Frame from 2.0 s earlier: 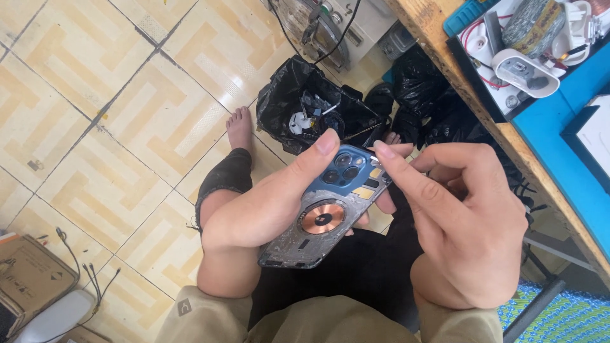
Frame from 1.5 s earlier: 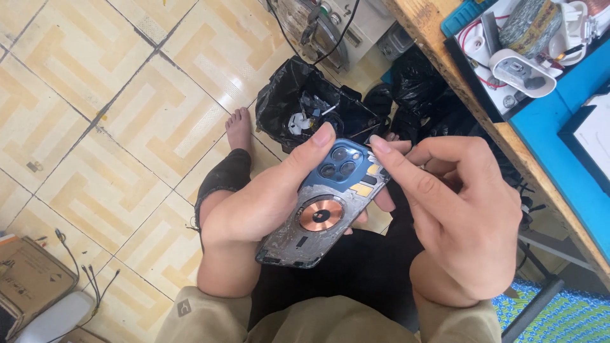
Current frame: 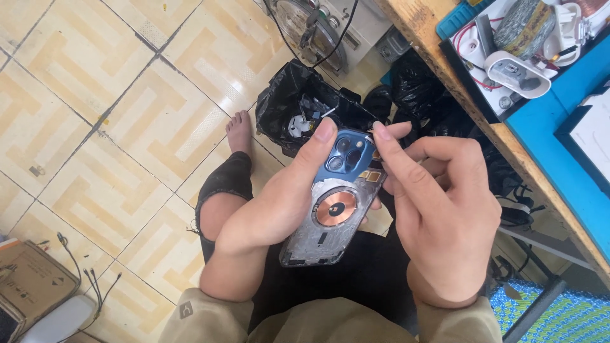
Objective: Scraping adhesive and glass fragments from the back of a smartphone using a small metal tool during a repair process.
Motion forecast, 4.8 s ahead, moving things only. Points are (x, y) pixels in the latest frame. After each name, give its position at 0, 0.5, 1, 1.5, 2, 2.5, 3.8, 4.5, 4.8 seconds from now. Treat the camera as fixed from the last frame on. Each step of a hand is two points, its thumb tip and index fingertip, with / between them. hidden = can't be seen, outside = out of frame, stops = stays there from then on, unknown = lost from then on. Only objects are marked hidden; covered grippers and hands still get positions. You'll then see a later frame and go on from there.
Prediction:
blue smartphone with exposed back: (334, 198) (336, 195) (337, 195) (334, 199) (335, 206) (337, 209) (331, 215) stops
small green-handled metal scraping tool: (372, 136) (373, 135) (374, 135) (375, 134) (381, 153) (387, 174) hidden hidden hidden
left hand: (329, 122)/(379, 189) (329, 115)/(379, 161) (332, 119)/(387, 166) (328, 123)/(380, 180) (338, 128)/(399, 134) (340, 145)/(406, 146) (338, 153)/(409, 163) (334, 157)/(405, 165) (338, 157)/(412, 164)
right hand: (399, 157)/(382, 129) (397, 147)/(384, 125) (403, 154)/(383, 128) (409, 154)/(389, 136) (412, 166)/(388, 143) (419, 179)/(395, 158) (426, 179)/(400, 171) (422, 181)/(398, 174) (415, 177)/(396, 171)

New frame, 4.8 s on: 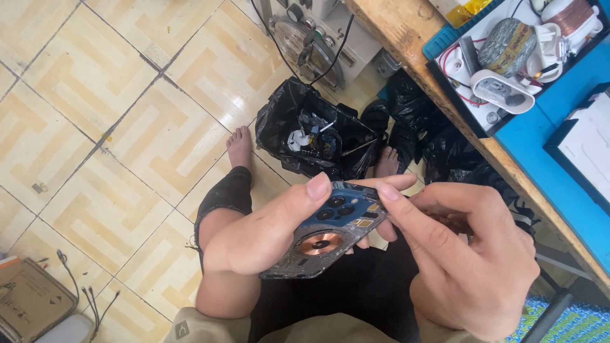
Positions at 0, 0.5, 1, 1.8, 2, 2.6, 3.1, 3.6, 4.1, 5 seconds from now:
blue smartphone with exposed back: (324, 233) (323, 234) (327, 232) (335, 222) (331, 211) (329, 204) (333, 204) (332, 204) (331, 202) (328, 200)
small green-handled metal scraping tool: hidden hidden hidden (375, 171) (365, 156) (359, 147) (363, 147) (363, 146) (362, 143) (364, 148)
left hand: (327, 177)/(402, 182) (327, 175)/(401, 183) (332, 174)/(400, 171) (328, 153)/(381, 214) (321, 138)/(374, 194) (318, 129)/(374, 162) (323, 132)/(378, 168) (324, 131)/(373, 175) (321, 129)/(373, 171) (319, 129)/(371, 179)
right hand: (404, 195)/(386, 189) (405, 199)/(387, 188) (400, 194)/(386, 183) (392, 179)/(389, 158) (382, 166)/(377, 147) (374, 157)/(370, 137) (375, 157)/(373, 138) (378, 158)/(373, 139) (376, 155)/(372, 140) (375, 152)/(373, 138)

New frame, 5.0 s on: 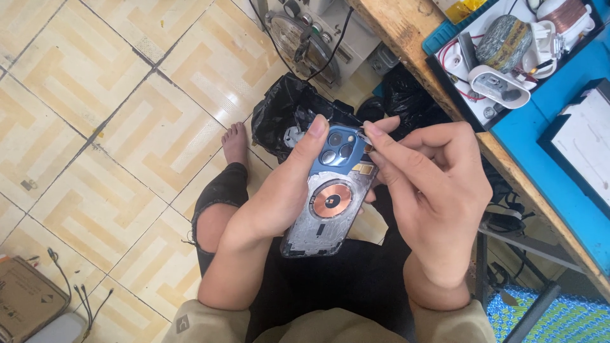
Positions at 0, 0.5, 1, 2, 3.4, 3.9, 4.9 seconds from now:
blue smartphone with exposed back: (330, 191) (330, 193) (329, 193) (328, 188) (324, 185) (326, 193) (316, 190)
small green-handled metal scraping tool: (366, 139) (365, 139) (362, 138) (361, 131) (422, 188) (395, 196) (378, 185)
left hand: (322, 120)/(373, 170) (321, 121)/(365, 164) (318, 121)/(365, 163) (315, 114)/(370, 160) (322, 124)/(370, 169) (333, 139)/(365, 184) (329, 120)/(349, 183)
right hand: (377, 143)/(375, 129) (374, 142)/(373, 129) (370, 143)/(371, 130) (369, 135)/(370, 122) (382, 141)/(382, 123) (363, 147)/(359, 136) (361, 141)/(355, 132)

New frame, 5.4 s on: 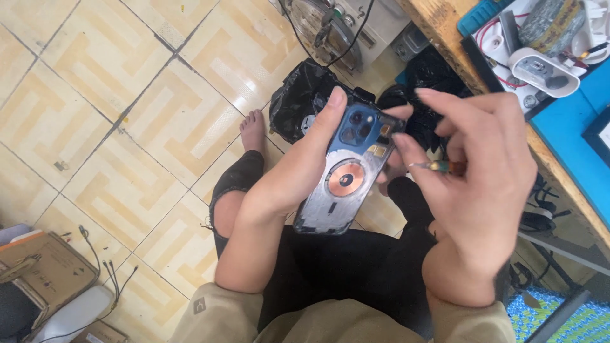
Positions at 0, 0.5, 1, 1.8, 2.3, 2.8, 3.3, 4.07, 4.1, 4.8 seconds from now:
blue smartphone with exposed back: (345, 168) (350, 130) (347, 124) (340, 123) stops
small green-handled metal scraping tool: (440, 167) (355, 144) (327, 139) hidden hidden hidden hidden hidden hidden hidden
left hand: (342, 89)/(398, 138) (302, 71)/(377, 34) (287, 74)/(367, 37) (308, 89)/(352, 25) (313, 96)/(342, 31) (316, 100)/(342, 33) (318, 100)/(341, 35) (314, 102)/(335, 37) stops
right hand: (402, 127)/(425, 92) (380, 174)/(368, 145) (357, 171)/(337, 143) (346, 176)/(329, 150) (352, 184)/(329, 154) (354, 186)/(332, 155) (357, 183)/(333, 152) (349, 180)/(331, 152) (348, 180)/(331, 152) (356, 183)/(332, 156)

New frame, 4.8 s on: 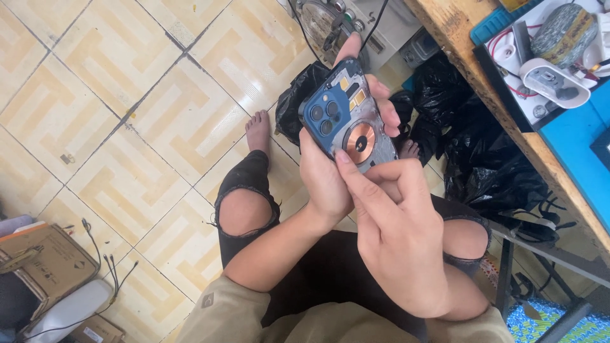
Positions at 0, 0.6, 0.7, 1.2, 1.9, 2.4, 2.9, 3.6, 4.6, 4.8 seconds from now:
blue smartphone with exposed back: (352, 126) (354, 126) (355, 129) (356, 138) (357, 137) (358, 137) (362, 139) (363, 138) (356, 136) (354, 134)
left hand: (330, 108)/(351, 41) (328, 107)/(360, 39) (322, 103)/(367, 39) (329, 105)/(380, 47) (343, 115)/(385, 52) (343, 107)/(384, 52) (351, 100)/(397, 59) (350, 107)/(395, 58) (341, 101)/(397, 114) (337, 101)/(390, 103)
right hand: (364, 186)/(342, 159) (370, 188)/(348, 160) (371, 187)/(354, 161) (364, 185)/(349, 162) (368, 178)/(352, 159) (372, 177)/(352, 156) (371, 177)/(355, 154) (371, 169)/(357, 150) (362, 167)/(353, 146) (361, 168)/(351, 146)

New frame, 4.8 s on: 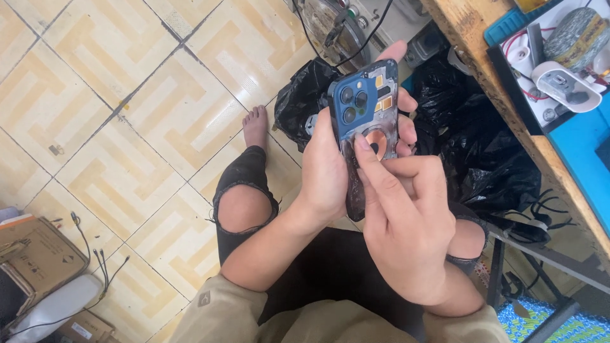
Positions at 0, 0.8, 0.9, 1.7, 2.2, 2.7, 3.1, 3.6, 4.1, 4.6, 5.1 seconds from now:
blue smartphone with exposed back: (367, 131) (360, 127) (358, 125) (353, 135) (356, 136) (347, 135) (351, 129) (356, 126) stops
small green-handled metal scraping tool: (351, 141) (372, 166) (395, 163) (385, 234) (367, 224) (370, 221) (379, 183) (348, 152) (334, 158) hidden hidden
left hand: (351, 97)/(406, 101) (348, 87)/(390, 35) (344, 86)/(383, 32) (321, 94)/(387, 24) (344, 145)/(324, 121) (334, 109)/(355, 56) (309, 102)/(392, 24) (329, 93)/(393, 24) (325, 92)/(384, 24) (343, 140)/(335, 114) (342, 132)/(342, 96)
right hand: (372, 167)/(363, 143) (377, 168)/(370, 142) (395, 163)/(393, 133) (384, 189)/(361, 179) (387, 192)/(345, 175) (378, 193)/(340, 177) (364, 195)/(379, 133) (375, 173)/(359, 150) (366, 186)/(345, 166) (368, 196)/(345, 172) (362, 193)/(342, 170)

